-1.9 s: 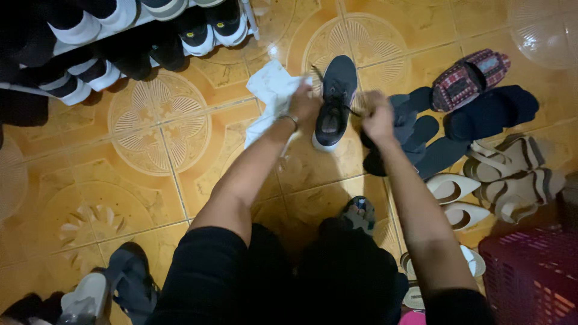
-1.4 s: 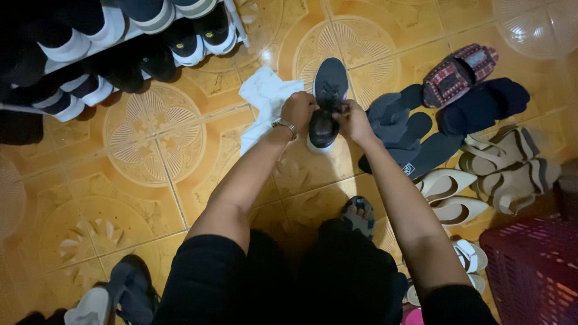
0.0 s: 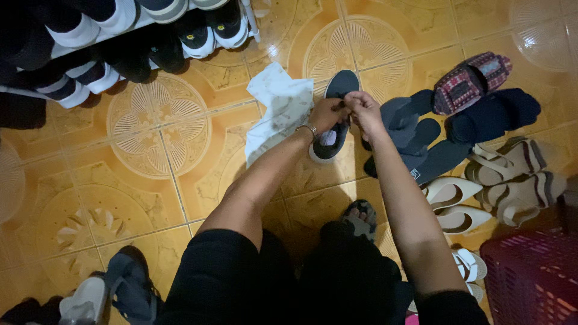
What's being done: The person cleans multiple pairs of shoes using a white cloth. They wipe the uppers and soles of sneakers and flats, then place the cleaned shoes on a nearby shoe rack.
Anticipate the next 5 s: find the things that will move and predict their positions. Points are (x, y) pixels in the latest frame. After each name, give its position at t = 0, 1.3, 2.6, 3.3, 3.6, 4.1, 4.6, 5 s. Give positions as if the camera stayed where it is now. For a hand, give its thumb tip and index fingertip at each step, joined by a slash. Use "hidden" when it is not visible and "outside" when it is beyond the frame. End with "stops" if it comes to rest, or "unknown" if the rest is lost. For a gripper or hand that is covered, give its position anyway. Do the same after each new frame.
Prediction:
black sneaker with pink stripes: (334, 117) (341, 109) (390, 73) (329, 63) (321, 64) (319, 72) (358, 38) (314, 65)
white cloth: (278, 108) (278, 108) (288, 117) outside outside outside (245, 141) outside
left hand: (348, 110)/(347, 108) (329, 112)/(320, 111) (303, 103)/(297, 100) (315, 18)/outside outside (341, 3)/outside (290, 122)/(303, 108) outside
right hand: (349, 100)/(348, 101) (358, 121)/(356, 122) (425, 72)/(396, 53) (357, 34)/(334, 23) (368, 29)/(329, 15) (358, 32)/(324, 26) (402, 34)/(375, 12) (338, 36)/(301, 31)

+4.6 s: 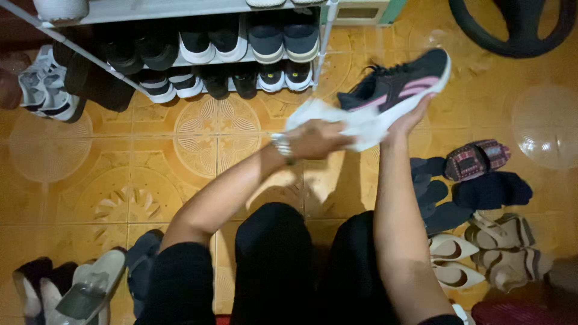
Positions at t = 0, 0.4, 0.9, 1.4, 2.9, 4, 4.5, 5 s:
black sneaker with pink stripes: (397, 92) (363, 102) (380, 95) (377, 91) (366, 98) (357, 84) (369, 84) (412, 71)
white cloth: (341, 122) (370, 28) (328, 70) (322, 141) (360, 54) (364, 102) (368, 45) (378, 84)
left hand: (340, 137)/(352, 129) (357, 31)/(367, 16) (325, 61)/(331, 40) (322, 127)/(331, 127) (351, 63)/(363, 56) (351, 112)/(368, 114) (366, 64)/(379, 44) (387, 119)/(403, 106)
right hand: (432, 96)/(413, 77) (388, 85)/(359, 77) (395, 86)/(367, 75) (416, 85)/(395, 68) (394, 80)/(366, 75) (392, 85)/(364, 77) (377, 78)/(372, 72) (423, 102)/(406, 86)

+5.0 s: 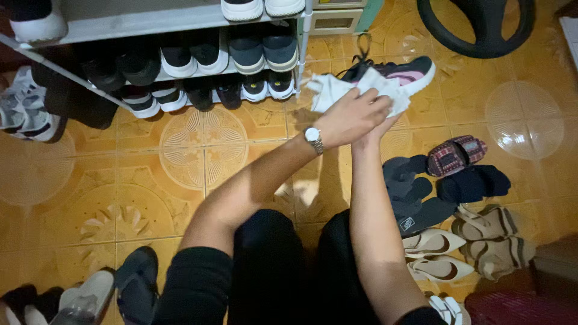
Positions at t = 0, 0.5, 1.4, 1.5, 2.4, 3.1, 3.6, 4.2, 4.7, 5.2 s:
black sneaker with pink stripes: (390, 79) (403, 94) (402, 96) (398, 93) (394, 85) (373, 91) (370, 105) (360, 87) (361, 81) (354, 87)
white cloth: (359, 92) (363, 104) (363, 79) (353, 74) (328, 73) (330, 70) (318, 34) (336, 32) (359, 15) (371, 12)
left hand: (371, 125)/(384, 112) (358, 132)/(379, 123) (363, 114)/(378, 80) (357, 110)/(364, 76) (339, 95)/(342, 69) (324, 77)/(333, 75) (308, 41)/(302, 22) (324, 41)/(320, 9) (341, 31)/outside (346, 15)/outside
right hand: (402, 108)/(386, 94) (422, 114)/(401, 91) (403, 105)/(386, 91) (403, 104)/(392, 91) (382, 100)/(388, 96) (382, 91)/(386, 66) (371, 96)/(352, 81) (391, 95)/(366, 77) (396, 87)/(370, 70) (383, 86)/(366, 72)

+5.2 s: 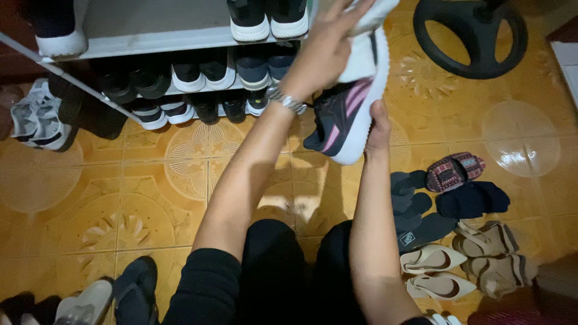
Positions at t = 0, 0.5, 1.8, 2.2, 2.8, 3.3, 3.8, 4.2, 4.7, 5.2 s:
black sneaker with pink stripes: (350, 104) (366, 92) (342, 115) (331, 113) (343, 96) (332, 114) (333, 115) (338, 106) (344, 98) (382, 100)
white cloth: (363, 36) (345, 92) (341, 55) (329, 40) (317, 133) (333, 55) (312, 51) (317, 97) (298, 119) (317, 133)
left hand: (341, 39)/outside (353, 122)/(376, 98) (326, 86)/(345, 70) (325, 66)/(333, 28) (326, 147)/(330, 142) (313, 79)/(346, 70) (291, 84)/(316, 53) (296, 128)/(320, 100) (292, 121)/(295, 100) (305, 141)/(316, 118)
right hand: (377, 103)/(362, 90) (383, 102)/(374, 86) (375, 101)/(346, 97) (361, 104)/(339, 96) (368, 102)/(347, 97) (361, 102)/(330, 94) (348, 106)/(323, 97) (355, 99)/(342, 87) (376, 100)/(354, 81) (381, 119)/(395, 117)

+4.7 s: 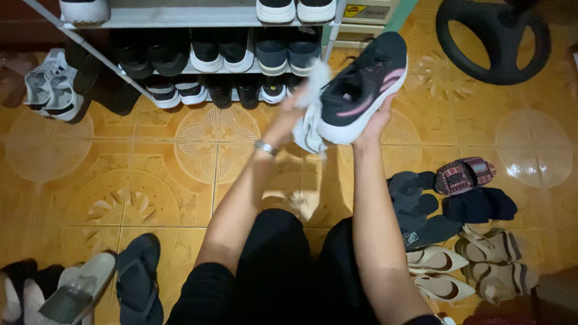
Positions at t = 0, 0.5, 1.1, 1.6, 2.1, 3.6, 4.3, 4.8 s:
black sneaker with pink stripes: (365, 88) (404, 93) (410, 85) (356, 81) (329, 103) (284, 87) (82, 5) outside
white cloth: (312, 108) (330, 124) (340, 89) (335, 49) (333, 31) (286, 175) stops
left hand: (309, 109)/(313, 88) (321, 130)/(335, 108) (331, 114)/(341, 96) (342, 70)/(345, 41) (332, 51)/(352, 35) (243, 133)/(241, 109) (113, 26)/(43, 12) (133, 5)/outside
right hand: (398, 92)/(377, 71) (402, 113)/(416, 111) (414, 106)/(411, 94) (372, 92)/(362, 83) (354, 90)/(335, 93) (312, 87)/(281, 79) (216, 91)/(218, 87) (272, 110)/(270, 115)

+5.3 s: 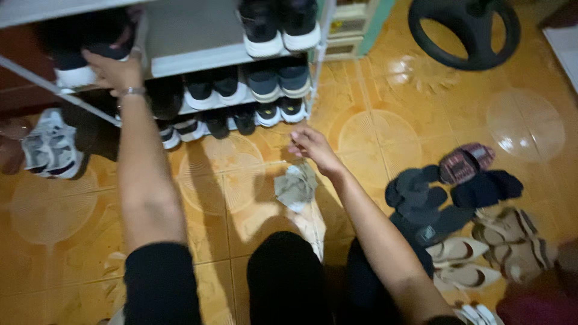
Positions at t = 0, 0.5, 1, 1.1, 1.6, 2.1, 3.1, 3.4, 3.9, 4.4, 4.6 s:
left hand: (138, 54)/(82, 52) (361, 135)/(355, 107) (486, 232)/(481, 200) (490, 237)/(481, 204) outside outside (518, 237)/(509, 205) (393, 186)/(376, 162) (125, 304)/(113, 273) outside outside
right hand: (296, 135)/(291, 136) (384, 139)/(378, 129) (488, 218)/(485, 205) (494, 223)/(489, 212) outside/(570, 261) outside outside/(562, 242) (454, 170)/(433, 159) (158, 241)/(147, 240) outside outside

